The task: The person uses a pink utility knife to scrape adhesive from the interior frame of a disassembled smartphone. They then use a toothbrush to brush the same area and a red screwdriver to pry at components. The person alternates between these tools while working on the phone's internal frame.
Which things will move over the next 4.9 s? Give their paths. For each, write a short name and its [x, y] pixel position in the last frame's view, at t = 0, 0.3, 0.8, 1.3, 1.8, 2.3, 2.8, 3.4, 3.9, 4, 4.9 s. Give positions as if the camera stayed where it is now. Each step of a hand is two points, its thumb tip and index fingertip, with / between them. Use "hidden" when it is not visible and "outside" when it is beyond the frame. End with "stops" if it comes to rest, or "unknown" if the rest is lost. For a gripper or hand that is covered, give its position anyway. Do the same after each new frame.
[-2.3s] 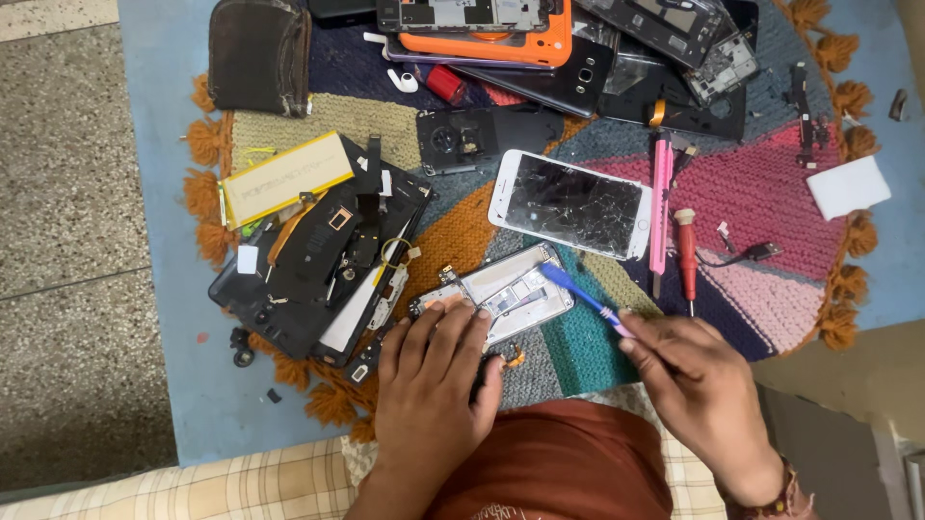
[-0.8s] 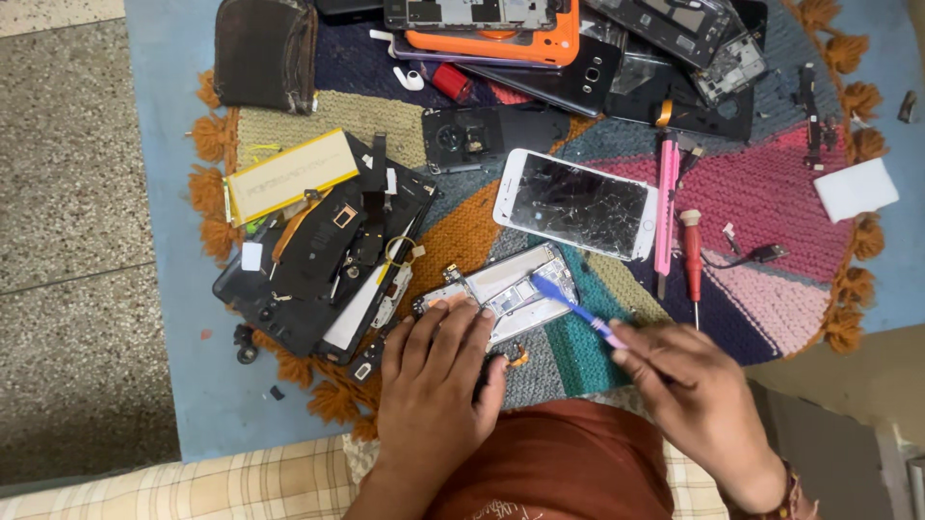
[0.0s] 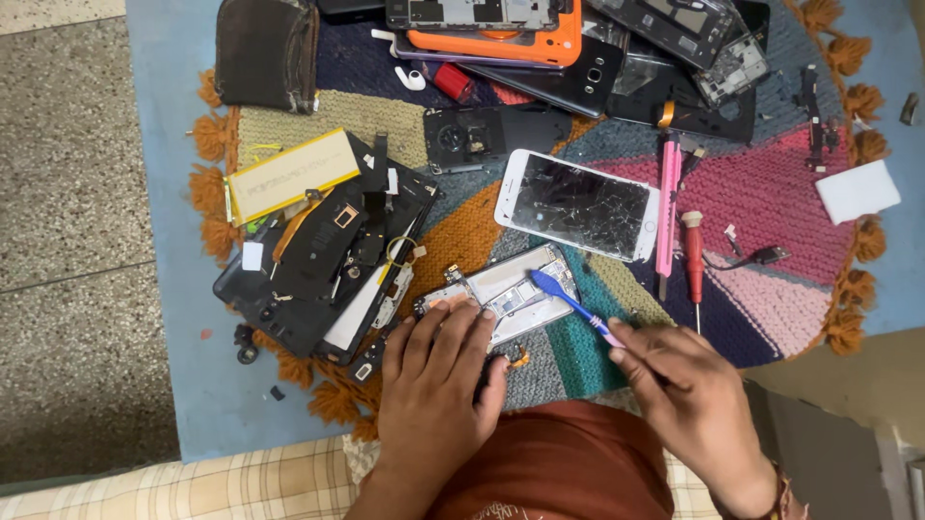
pink and blue toothbrush: [610, 337] [577, 363] [573, 363] [590, 340] [579, 350] [610, 334] [592, 354] [599, 346] [621, 324] [597, 342] [578, 365]
right hand: [619, 361]/[612, 327] [593, 387]/[576, 350] [594, 388]/[577, 353] [602, 365]/[593, 333] [600, 378]/[581, 349] [619, 362]/[609, 333] [614, 377]/[599, 344] [614, 371]/[603, 343] [631, 350]/[627, 324] [614, 370]/[600, 355] [600, 392]/[583, 358]

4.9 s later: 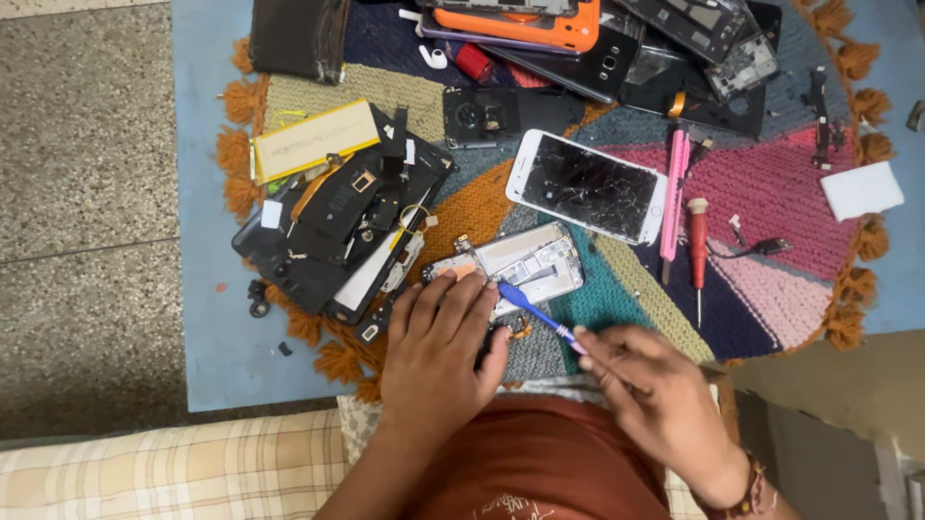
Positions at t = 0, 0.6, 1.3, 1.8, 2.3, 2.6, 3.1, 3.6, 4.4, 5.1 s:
pink and blue toothbrush: [575, 342] [575, 327] [601, 255] [601, 255] [601, 255] [601, 255] [601, 255] [601, 255] [601, 255] [612, 258]
right hand: [597, 372]/[581, 336] [590, 352]/[582, 321] outside outside outside [723, 119]/[741, 81] [662, 223]/[668, 183] unknown

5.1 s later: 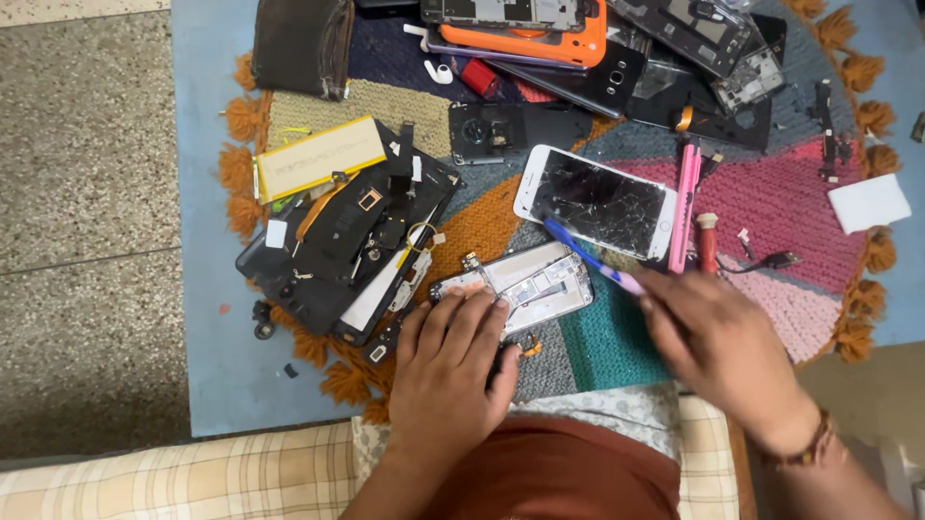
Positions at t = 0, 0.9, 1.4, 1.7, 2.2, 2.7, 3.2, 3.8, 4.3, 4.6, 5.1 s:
pink and blue toothbrush: [622, 279] [593, 353] [625, 336] [619, 329] [591, 349] [623, 326] [591, 353] [600, 346] [588, 360] [591, 355] [615, 335]
left hand: [513, 349]/[499, 307] [515, 347]/[502, 304] [524, 360]/[502, 305] [547, 415]/[500, 302] [539, 411]/[506, 299] stops
right hand: [647, 315]/[640, 281] [625, 383]/[606, 341] [633, 378]/[619, 335] [627, 368]/[617, 329] [622, 377]/[609, 343] [634, 366]/[619, 333] [618, 380]/[605, 344] [623, 375]/[610, 340] [636, 382]/[614, 364] [633, 375]/[614, 349] [634, 372]/[622, 338]

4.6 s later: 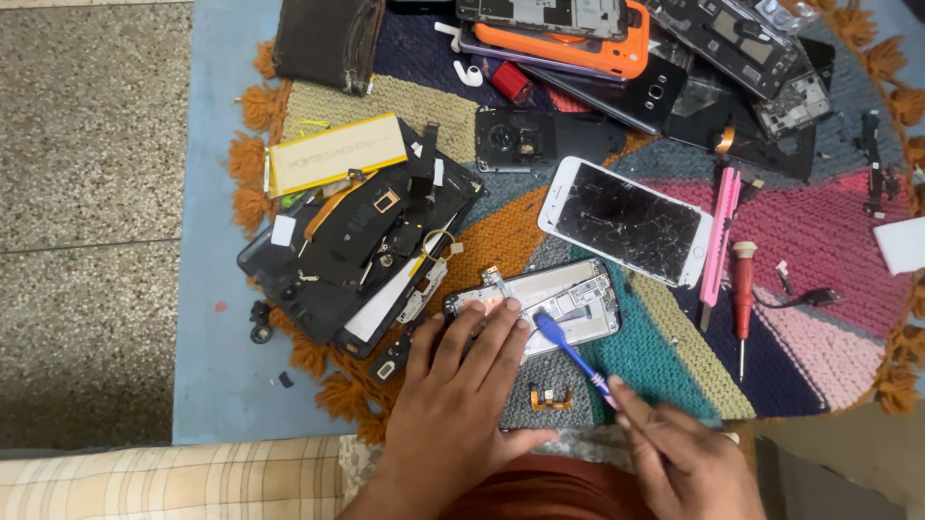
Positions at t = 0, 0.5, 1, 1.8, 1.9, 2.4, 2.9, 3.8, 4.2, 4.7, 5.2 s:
pink and blue toothbrush: [606, 391] [632, 372] [654, 355] [614, 387] [639, 364] [604, 378] [601, 379] [614, 376] [627, 365] [620, 361] [643, 359]
right hand: [650, 416]/[630, 386] [651, 413]/[640, 375] [668, 405]/[655, 365] [643, 415]/[627, 379] [660, 411]/[644, 380] [624, 423]/[615, 375] [624, 421]/[608, 364] [638, 411]/[624, 372] [650, 409]/[637, 373] [645, 409]/[633, 375] [655, 396]/[644, 365]

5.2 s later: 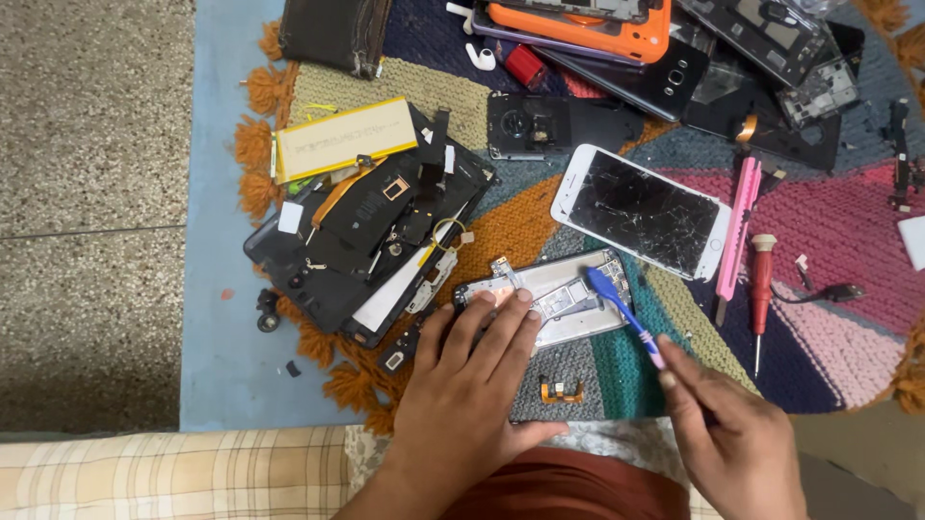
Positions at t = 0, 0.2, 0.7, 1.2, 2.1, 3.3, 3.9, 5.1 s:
pink and blue toothbrush: [655, 352] [630, 378] [630, 383] [638, 378] [644, 375] [674, 354] [828, 287] [803, 277]
red screwdriver: [760, 298] [760, 298] [760, 298] [760, 298] [760, 298] [760, 298] [760, 298] [623, 401]
right hand: [666, 391]/[655, 359] [660, 411]/[648, 376] [670, 409]/[653, 396] [669, 404]/[659, 368] [668, 418]/[660, 389] [691, 394]/[691, 353] [810, 317]/[853, 280] [579, 381]/[603, 382]

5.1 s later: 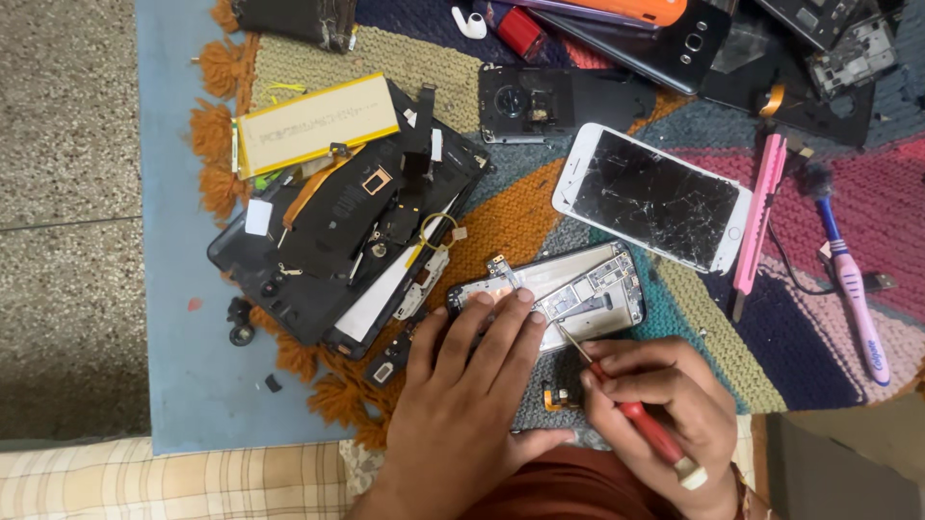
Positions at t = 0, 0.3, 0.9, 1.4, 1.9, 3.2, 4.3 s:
red screwdriver: [632, 409] [626, 405] [621, 410] [622, 409] [636, 408] [656, 396] [632, 381]
right hand: [583, 383]/[610, 387] [579, 384]/[607, 388] [573, 388]/[602, 390] [576, 388]/[604, 389] [585, 381]/[615, 386] [608, 364]/[635, 374] [586, 354]/[611, 361]

